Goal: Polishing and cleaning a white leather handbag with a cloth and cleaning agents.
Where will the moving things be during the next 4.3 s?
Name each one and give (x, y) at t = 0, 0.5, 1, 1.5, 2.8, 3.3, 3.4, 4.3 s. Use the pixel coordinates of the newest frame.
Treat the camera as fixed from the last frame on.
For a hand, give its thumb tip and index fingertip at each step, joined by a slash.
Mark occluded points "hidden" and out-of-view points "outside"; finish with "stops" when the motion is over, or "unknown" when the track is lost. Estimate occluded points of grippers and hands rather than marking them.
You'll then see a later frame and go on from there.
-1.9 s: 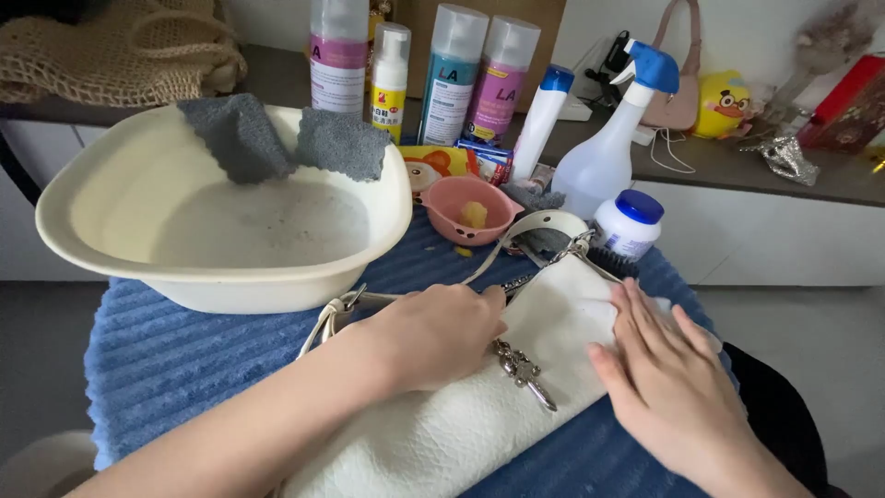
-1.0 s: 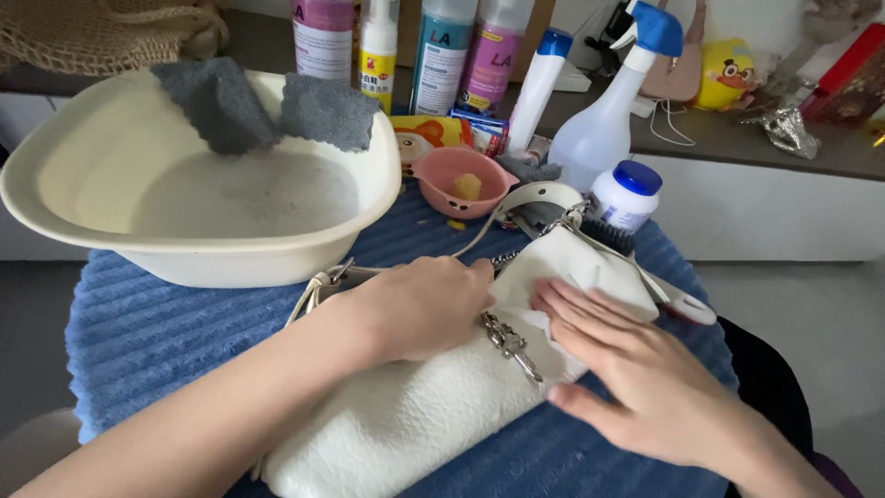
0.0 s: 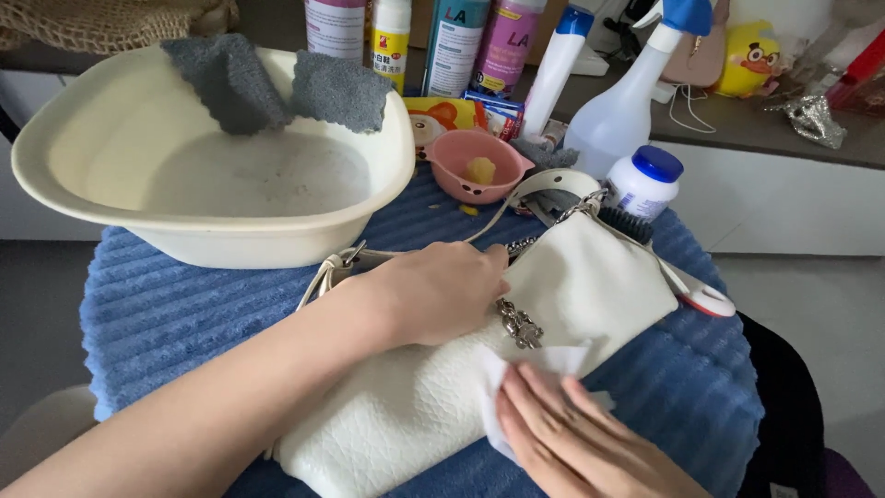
white cleaning wipe: (532, 387) (428, 404) (493, 392) (573, 323) (605, 278) (619, 265) (572, 290) (623, 239)
right hand: (537, 462)/(499, 403) (421, 478)/(353, 449) (544, 472)/(475, 427) (585, 417)/(564, 319) (593, 361)/(570, 275) (540, 338)/(567, 257) (509, 394)/(534, 297) (622, 243)/(603, 215)

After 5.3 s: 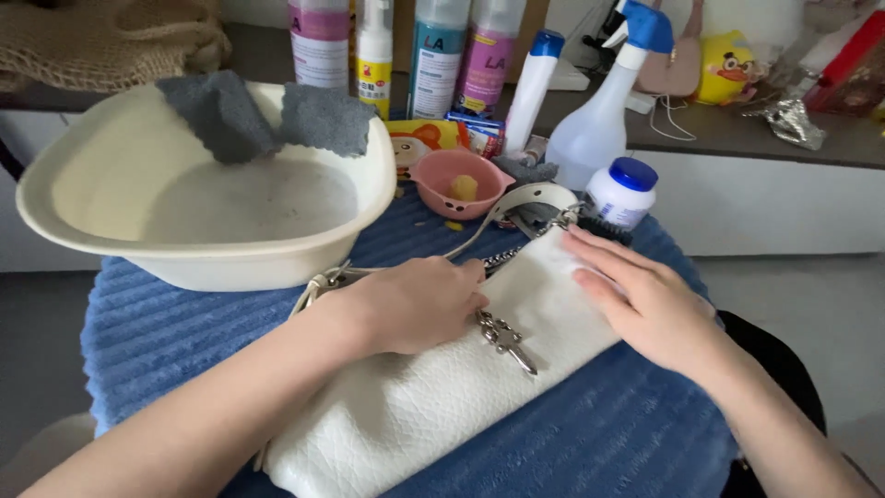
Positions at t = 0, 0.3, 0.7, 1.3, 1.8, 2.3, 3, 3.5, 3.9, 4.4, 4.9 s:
white leather handbag: (459, 368) (457, 368) (454, 370) (456, 371) (457, 371) (459, 371) (457, 352) (478, 342) (487, 372) (533, 414) (539, 393)
white cleaning wipe: (595, 263) (606, 299) (556, 385) (562, 286) (568, 267) (592, 343) (598, 325) (554, 379) (596, 311) (545, 349) (355, 490)
left hand: (482, 304)/(463, 303) (481, 301)/(461, 306) (482, 303)/(460, 308) (481, 302)/(461, 306) (480, 301)/(460, 304) (486, 302)/(464, 306) (491, 272)/(468, 283) (466, 465)/(424, 369) (366, 476)/(345, 429) outside/(375, 422) outside/(320, 408)
right hand: (587, 277)/(565, 240) (611, 322)/(599, 279) (561, 481)/(525, 351) (527, 338)/(526, 296) (564, 292)/(561, 240) (602, 360)/(551, 323) (625, 343)/(636, 394) (588, 371)/(533, 324) (644, 306)/(625, 292) (554, 384)/(516, 299) outside/(304, 483)

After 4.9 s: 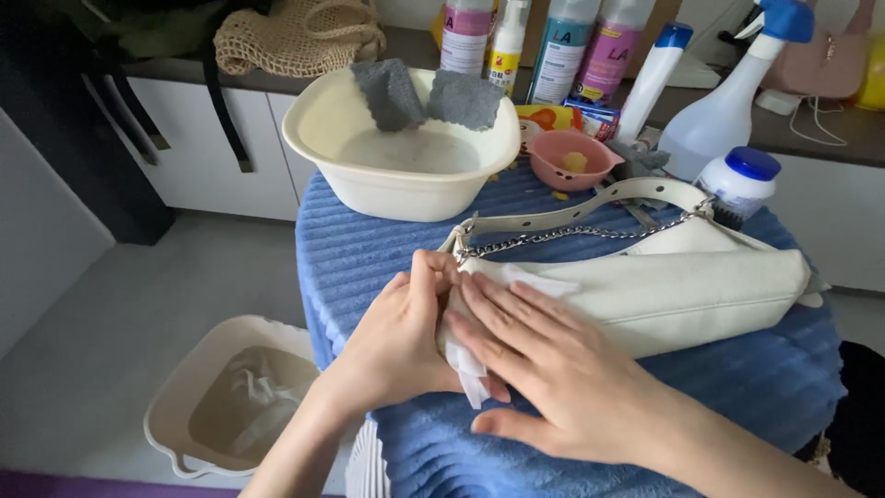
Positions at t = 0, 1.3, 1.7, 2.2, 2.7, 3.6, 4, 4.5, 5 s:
white leather handbag: (622, 297) (607, 305) (605, 302) (610, 297) (605, 286) (615, 287) (615, 286) (607, 292) (621, 287)
white cleaning wipe: (477, 332) (685, 291) (565, 323) (752, 261) (643, 263) (550, 300) (619, 312) (720, 313) (549, 307)
left hand: (499, 393)/(455, 284) (508, 398)/(508, 287) (502, 397)/(494, 290) (485, 327)/(501, 302) (493, 305)/(498, 307) (489, 310)/(488, 284) (498, 320)/(490, 295) (497, 319)/(498, 300) (467, 315)/(486, 292)
right hand: (467, 431)/(447, 316) (628, 345)/(701, 270) (555, 422)/(543, 305) (699, 321)/(750, 234) (602, 320)/(614, 252) (529, 342)/(501, 312) (631, 359)/(607, 318) (691, 345)/(684, 301) (489, 335)/(476, 312)

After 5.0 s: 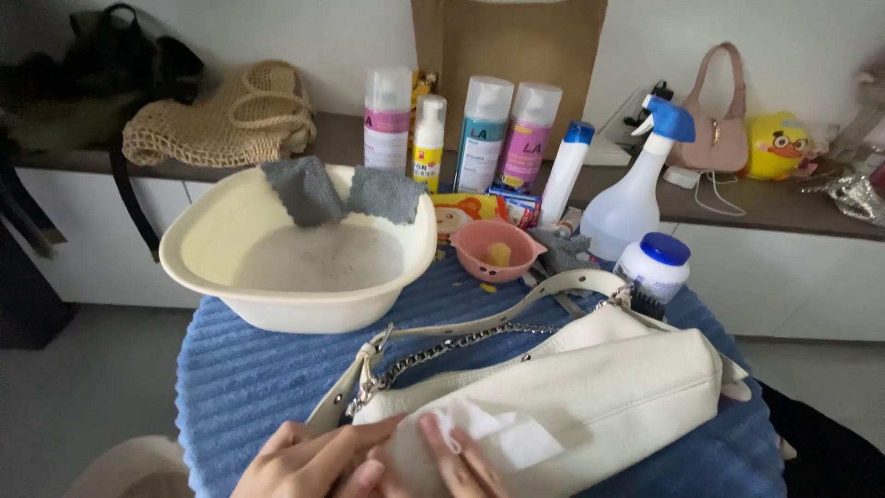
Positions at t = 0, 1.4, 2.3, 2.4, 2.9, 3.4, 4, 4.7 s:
white leather handbag: (546, 408) (516, 411) (513, 426) (514, 423) (512, 424) (517, 422) (513, 424) (510, 424)
white cleaning wipe: (470, 440) (569, 364) (613, 358) (609, 360) (673, 376) (575, 446) (658, 392) (599, 408)
right hand: (401, 485)/(386, 455) (529, 495)/(534, 360) (586, 413)/(599, 339) (564, 433)/(572, 345) (656, 413)/(656, 362) outside/(572, 447) (660, 457)/(639, 373) (616, 481)/(586, 404)

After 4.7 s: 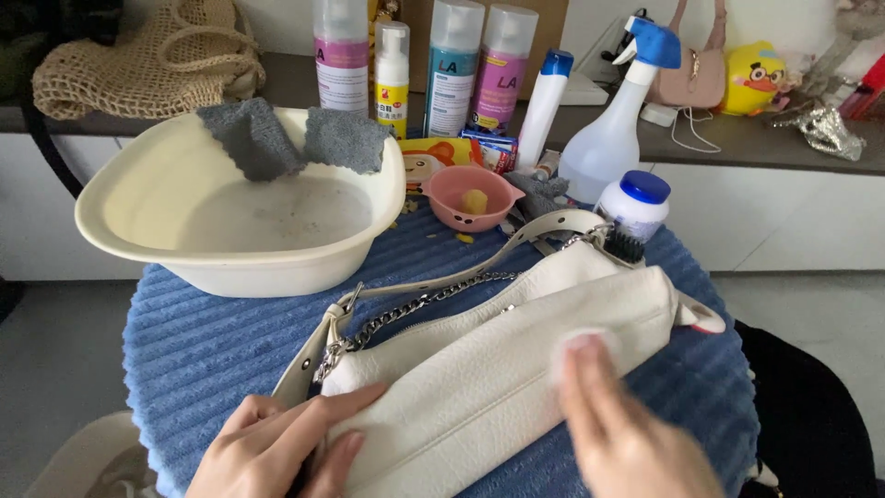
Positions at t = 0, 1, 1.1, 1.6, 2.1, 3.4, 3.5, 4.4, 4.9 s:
white leather handbag: (495, 376) (497, 362) (495, 362) (495, 378) (513, 384) (797, 270) (750, 252) (476, 483) (499, 424)
white cleaning wipe: (584, 353) (369, 447) (371, 445) (636, 284) (702, 290) hidden hidden outside (622, 272)
left hand: (356, 433)/(376, 389) (335, 428)/(371, 387) (339, 430)/(371, 385) (355, 443)/(377, 386) outside/(380, 399) outside/(573, 390) outside/(618, 405) outside (402, 320)/(380, 292)
right hand: (600, 421)/(571, 350) outside/(334, 471) (413, 497)/(381, 462) (690, 335)/(620, 292) (707, 288)/(680, 285) unknown

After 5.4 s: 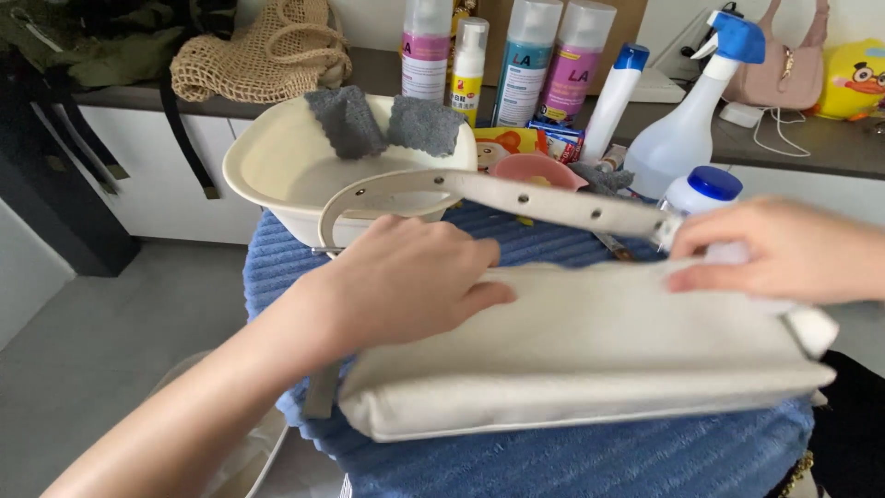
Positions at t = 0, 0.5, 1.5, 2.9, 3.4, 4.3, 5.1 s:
white leather handbag: (581, 343) (559, 299) (573, 342) (568, 339) (558, 336) (563, 320) (561, 326)
white cleaning wipe: (733, 260) (711, 235) (680, 274) (625, 263) (598, 291) (471, 332) (440, 392)
left hand: (509, 293)/(459, 280) (551, 242)/(513, 227) (559, 272)/(529, 286) (589, 266)/(539, 267) (573, 264)/(514, 268) (573, 259)/(519, 273) (578, 275)/(532, 290)
right hand: (673, 287)/(678, 292) (615, 300)/(618, 256) (684, 283)/(680, 245) (595, 384)/(593, 281) (583, 412)/(564, 317) (495, 367)/(443, 343) (487, 401)/(448, 398)

